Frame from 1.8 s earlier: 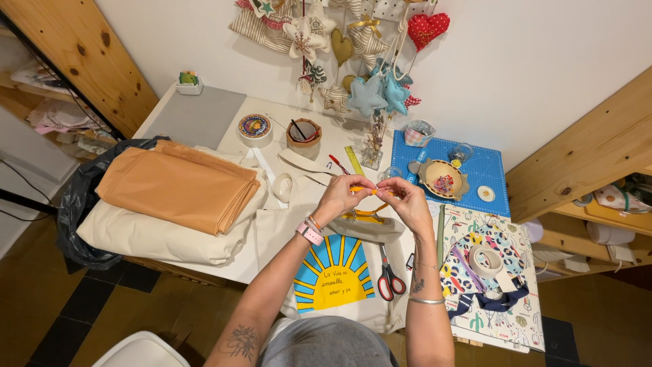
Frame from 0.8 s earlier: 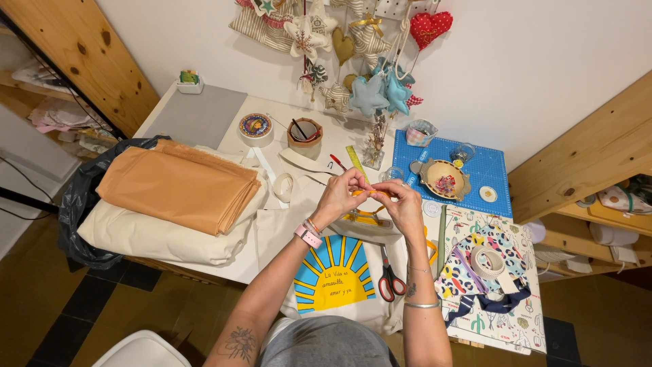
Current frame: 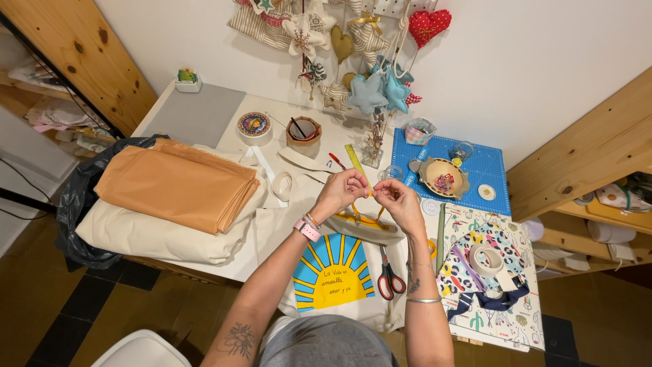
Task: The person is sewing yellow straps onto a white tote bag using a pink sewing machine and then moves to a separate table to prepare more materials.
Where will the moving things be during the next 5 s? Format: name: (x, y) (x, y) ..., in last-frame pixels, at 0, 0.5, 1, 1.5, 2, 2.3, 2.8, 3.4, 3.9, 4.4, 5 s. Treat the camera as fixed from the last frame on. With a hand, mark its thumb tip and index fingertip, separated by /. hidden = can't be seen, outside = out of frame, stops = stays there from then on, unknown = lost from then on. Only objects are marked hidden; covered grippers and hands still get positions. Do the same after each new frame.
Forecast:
cream canvas pouch with yellow zipper: (365, 229) (364, 229) (363, 229) (362, 229) (357, 228) (351, 223) (372, 224) (365, 229) (364, 227) (364, 228) (369, 224)
yellow strap with metal clasp: (369, 193) (371, 192) (370, 190) (369, 191) (368, 188) (370, 187) (383, 202) (386, 196) (389, 191) (381, 202) (379, 213)
left hand: (366, 194)/(367, 184) (367, 191)/(361, 180) (366, 187)/(361, 177) (367, 190)/(360, 181) (363, 179)/(355, 177) (362, 180)/(348, 171) (380, 193)/(365, 184) (384, 193)/(380, 185) (388, 181)/(389, 183) (392, 187)/(392, 186) (369, 220)/(367, 217)
right hand: (373, 196)/(374, 187) (375, 191)/(376, 183) (369, 186)/(371, 179) (369, 189)/(368, 182) (375, 194)/(383, 185) (377, 211)/(377, 206) (341, 226)/(349, 213) (389, 196)/(386, 188) (394, 185)/(392, 179) (389, 183)/(383, 190) (407, 209)/(400, 207)

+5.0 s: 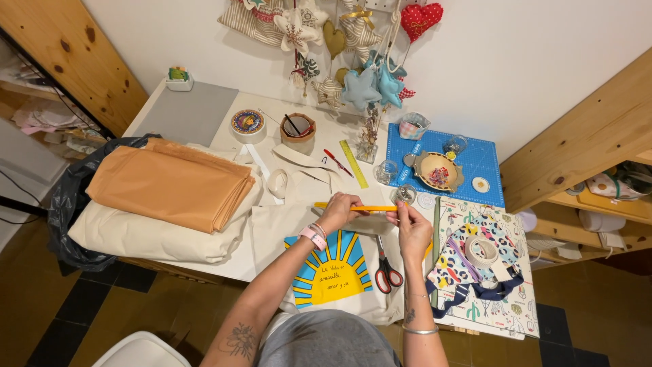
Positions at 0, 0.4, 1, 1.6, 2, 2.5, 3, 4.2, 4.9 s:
cream canvas pouch with yellow zipper: (365, 219) (363, 222) (356, 218) (353, 211) (350, 206) (360, 197) (348, 212) (345, 207) (354, 207)
yellow strap with metal clasp: (374, 208) (366, 214) (362, 206) (351, 202) (349, 204) (370, 211) (368, 213) (367, 199) (365, 198)
left hand: (364, 216)/(363, 212) (359, 220)/(363, 219) (353, 215)/(355, 209) (327, 199)/(324, 202) (319, 209)/(316, 206) (372, 209)/(370, 204) (367, 207)/(371, 208) (362, 200)/(367, 207) (361, 201)/(364, 199)
right hand: (402, 203)/(395, 201) (387, 206)/(380, 206) (388, 200)/(381, 200) (385, 193)/(378, 192) (382, 192)/(378, 189) (377, 196)/(372, 193) (381, 197)/(375, 196) (374, 195)/(371, 189) (369, 198)/(367, 197)

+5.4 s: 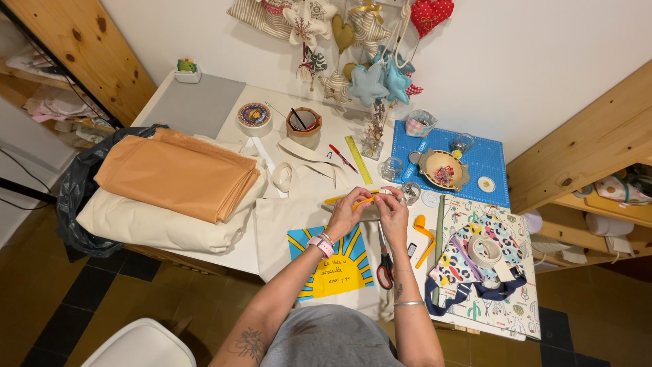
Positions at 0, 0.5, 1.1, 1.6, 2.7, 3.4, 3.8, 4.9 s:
yellow strap with metal clasp: (366, 201) (366, 202) (362, 205) (363, 206) (378, 209) (377, 212) (368, 214) (370, 214)
left hand: (371, 203)/(373, 197) (369, 203)/(369, 193) (367, 204)/(368, 205) (368, 205)/(369, 205) (378, 214)/(380, 208) (375, 214)/(381, 213) (371, 212)/(373, 210) (378, 215)/(379, 211)
right hand: (377, 196)/(375, 195) (377, 199)/(375, 197) (371, 200)/(371, 196) (373, 201)/(372, 200) (383, 207)/(383, 197) (383, 208)/(380, 203) (377, 209)/(378, 203) (384, 210)/(384, 202)

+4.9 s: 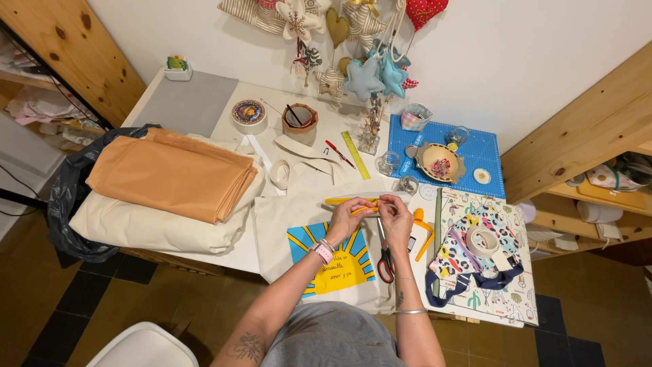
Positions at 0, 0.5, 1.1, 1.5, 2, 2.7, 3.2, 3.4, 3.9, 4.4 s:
left hand: (374, 210)/(375, 205) (366, 210)/(368, 202) (369, 208)/(370, 204) (366, 212)/(368, 204) (366, 208)/(370, 204) (365, 202)/(365, 200) stops
right hand: (379, 204)/(380, 196) (381, 201)/(381, 194) (371, 204)/(373, 196) (370, 209)/(365, 204) (374, 205)/(369, 199) (372, 202)/(368, 201) (370, 207)/(367, 202) stops

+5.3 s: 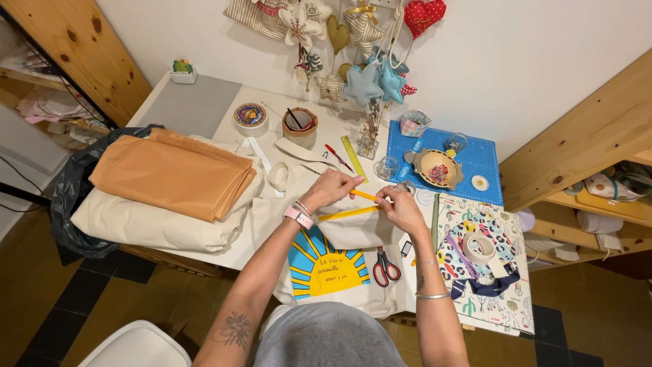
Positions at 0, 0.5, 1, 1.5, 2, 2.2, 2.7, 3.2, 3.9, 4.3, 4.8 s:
cream canvas pouch with yellow zipper: (356, 227) (354, 210) (354, 213) (351, 219) (354, 217) (354, 214) (361, 222) (353, 218) (346, 233) (346, 236) (363, 222)
yellow strap with metal clasp: (364, 196) (354, 174) (368, 186) (360, 187) (361, 185) (361, 184) (363, 181) (367, 180) (351, 168) (353, 167) (364, 172)
left hand: (361, 178)/(354, 199) (341, 166)/(336, 162) (374, 193)/(374, 190) (371, 189)/(371, 191) (373, 193)/(369, 194) (368, 191)/(368, 191) (369, 187)/(369, 185) (373, 189)/(372, 183) (345, 134)/(337, 130) (339, 138)/(332, 126) (346, 154)/(349, 145)
right hand: (376, 200)/(377, 201) (387, 193)/(387, 195) (376, 200)/(374, 200) (375, 200)/(372, 200) (376, 199)/(373, 198) (375, 200)/(371, 196) (375, 199)/(375, 192) (372, 191)/(364, 197) (366, 201)/(362, 201) (366, 202)/(362, 202) (383, 195)/(378, 194)

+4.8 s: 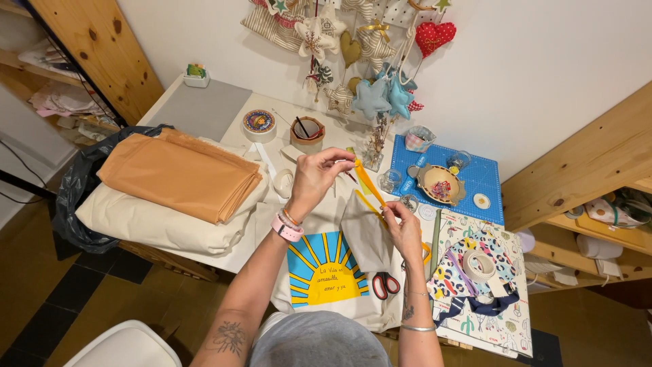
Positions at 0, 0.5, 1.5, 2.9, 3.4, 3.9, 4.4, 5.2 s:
cream canvas pouch with yellow zipper: (366, 232) (371, 238) (353, 227) outside outside hidden hidden hidden
yellow strap with metal clasp: (369, 183) (356, 179) (351, 175) outside outside hidden hidden hidden
left hand: (354, 165)/(357, 156) (324, 143)/(325, 141) (320, 143)/(327, 144) outside unknown
right hand: (386, 207)/(381, 206) (378, 207)/(375, 206) (366, 205)/(363, 205) outside outside unknown

